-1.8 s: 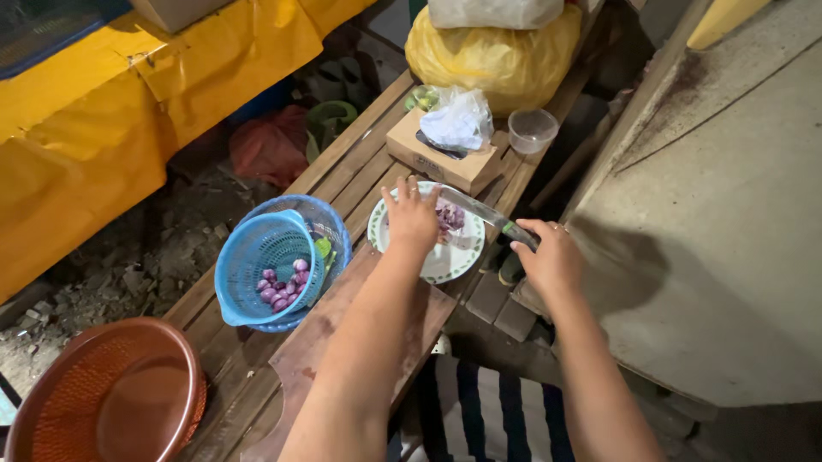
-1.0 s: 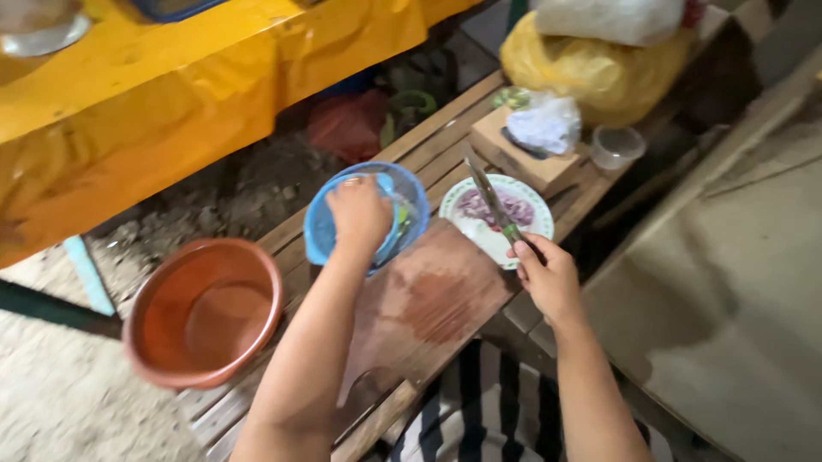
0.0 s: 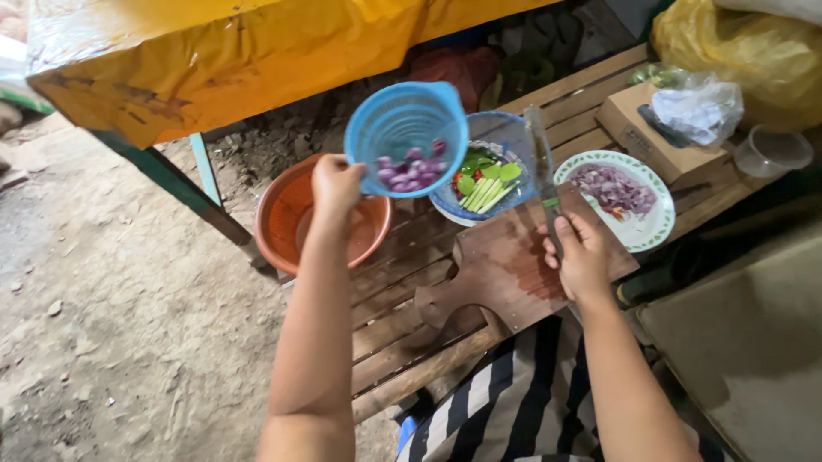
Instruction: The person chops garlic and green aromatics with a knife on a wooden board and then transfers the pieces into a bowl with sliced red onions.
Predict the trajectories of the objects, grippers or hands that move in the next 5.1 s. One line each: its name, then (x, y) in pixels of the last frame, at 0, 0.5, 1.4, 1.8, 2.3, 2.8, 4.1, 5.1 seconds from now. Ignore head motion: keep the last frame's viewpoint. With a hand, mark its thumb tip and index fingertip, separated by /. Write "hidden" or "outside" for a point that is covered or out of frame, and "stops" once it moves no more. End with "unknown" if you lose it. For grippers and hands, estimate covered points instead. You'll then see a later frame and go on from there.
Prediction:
knife with green-banded black handle: (546, 184) (542, 182) (579, 180) (578, 177) (576, 179) (577, 178) (573, 270) (563, 250)
light blue colander of shallots: (406, 139) (332, 204) (340, 200) stops
pale green lemongrass stalk: hidden hidden hidden hidden hidden (481, 178) (511, 257) (511, 248)
left hand: (364, 165)/(366, 166) (297, 221)/(285, 215) (474, 185)/(472, 187) (470, 191)/(467, 191) (481, 190)/(468, 184) (471, 183)/(472, 188) (543, 258)/(553, 248) (540, 256)/(554, 245)
right hand: (559, 221)/(549, 218) (555, 223)/(544, 225) (584, 222)/(576, 212) (584, 221)/(576, 213) (583, 219)/(577, 211) (583, 220)/(575, 210) (581, 328)/(592, 288) (569, 304)/(579, 265)

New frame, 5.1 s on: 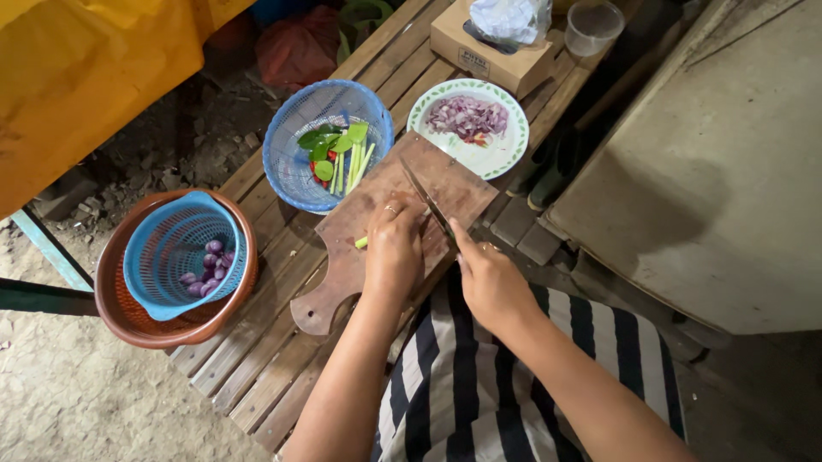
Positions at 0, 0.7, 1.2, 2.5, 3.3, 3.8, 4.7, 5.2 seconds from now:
right hand: (462, 260)/(455, 218) (455, 263)/(441, 212) (454, 265)/(449, 221) (454, 264)/(440, 212) (453, 265)/(444, 217) (451, 257)/(445, 216) (450, 277)/(447, 233) (460, 259)/(445, 209)

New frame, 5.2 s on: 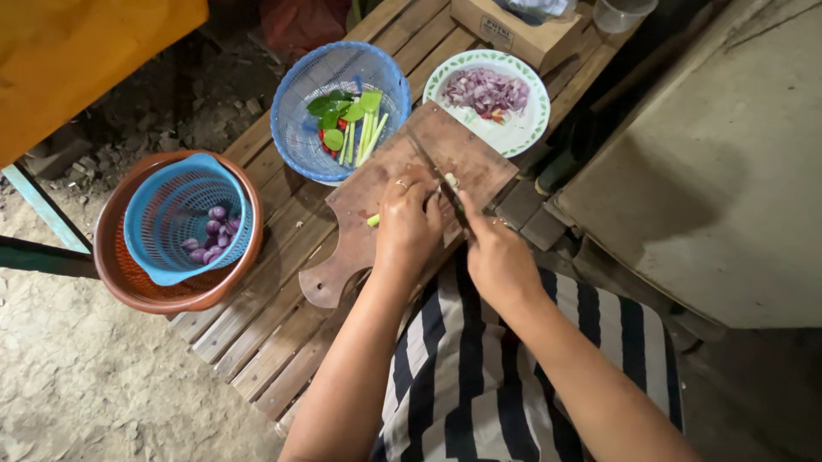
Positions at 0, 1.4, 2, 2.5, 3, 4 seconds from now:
right hand: (476, 241)/(465, 189) (468, 233)/(460, 187) (466, 249)/(462, 201) (462, 229)/(455, 187) (462, 252)/(459, 205) (470, 257)/(468, 212)

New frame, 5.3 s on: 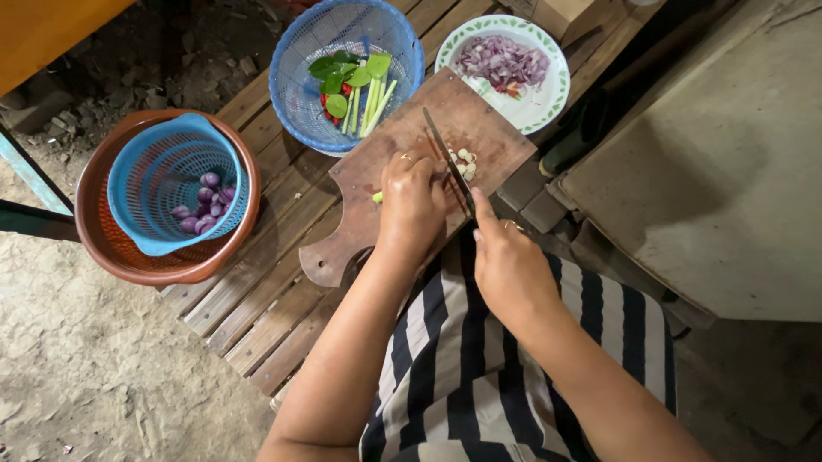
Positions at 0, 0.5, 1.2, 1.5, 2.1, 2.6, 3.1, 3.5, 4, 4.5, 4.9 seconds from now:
knife with green-banded black handle: (453, 168) (454, 161) (451, 162) (447, 159) (480, 156) (463, 172) (459, 169) (450, 158) (463, 178) (463, 174) (450, 155)
right hand: (476, 238)/(477, 188) (474, 216)/(471, 166) (478, 233)/(474, 179) (475, 226)/(467, 174) (500, 217)/(502, 169) (492, 237)/(488, 190) (484, 237)/(483, 186) (473, 219)/(470, 169) (487, 244)/(486, 194) (488, 249)/(487, 199) (476, 219)/(470, 167)

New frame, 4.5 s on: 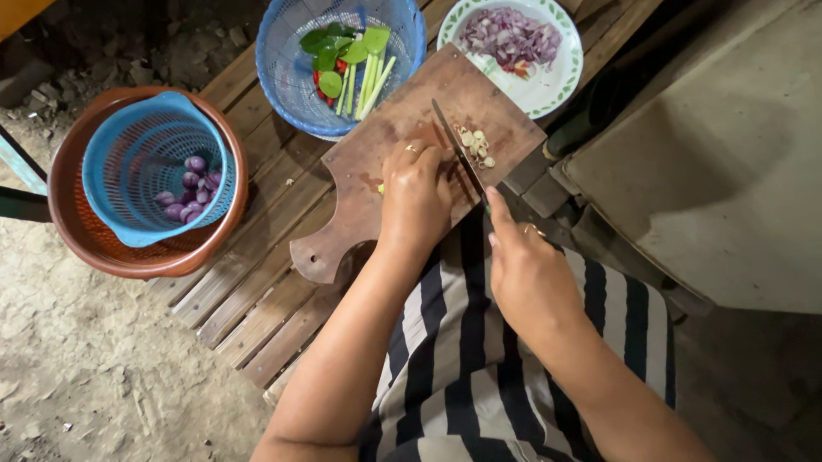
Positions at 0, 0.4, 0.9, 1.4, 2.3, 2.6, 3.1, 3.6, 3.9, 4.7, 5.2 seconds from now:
knife with green-banded black handle: (466, 164) (453, 143) (465, 161) (454, 149) (452, 150) (453, 151) (457, 152) (464, 161) (468, 166) (448, 146) (460, 158)
right hand: (492, 243)/(492, 190) (480, 211)/(474, 156) (492, 237)/(491, 184) (485, 229)/(478, 168) (481, 224)/(475, 169) (476, 206)/(471, 154) (485, 215)/(480, 159) (492, 228)/(491, 177) (499, 235)/(495, 182) (476, 219)/(472, 162) (487, 226)/(485, 172)

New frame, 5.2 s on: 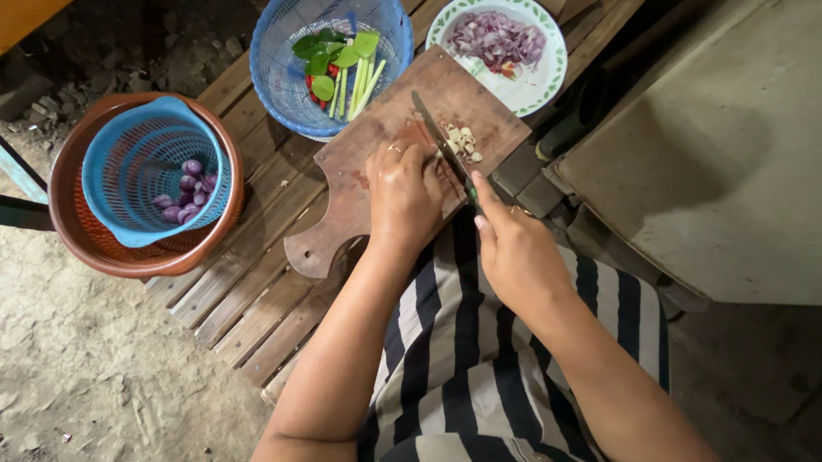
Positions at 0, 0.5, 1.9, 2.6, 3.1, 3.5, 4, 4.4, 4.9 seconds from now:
knife with green-banded black handle: (451, 157) (437, 145) (440, 146) (430, 144) (437, 151) (442, 157) (458, 149) (446, 164) (434, 150)
right hand: (477, 223)/(475, 170) (469, 223)/(460, 163) (464, 208)/(461, 156) (455, 216)/(452, 160) (463, 217)/(462, 165) (471, 226)/(470, 174) (483, 216)/(482, 165) (472, 230)/(471, 178) (470, 220)/(458, 158)

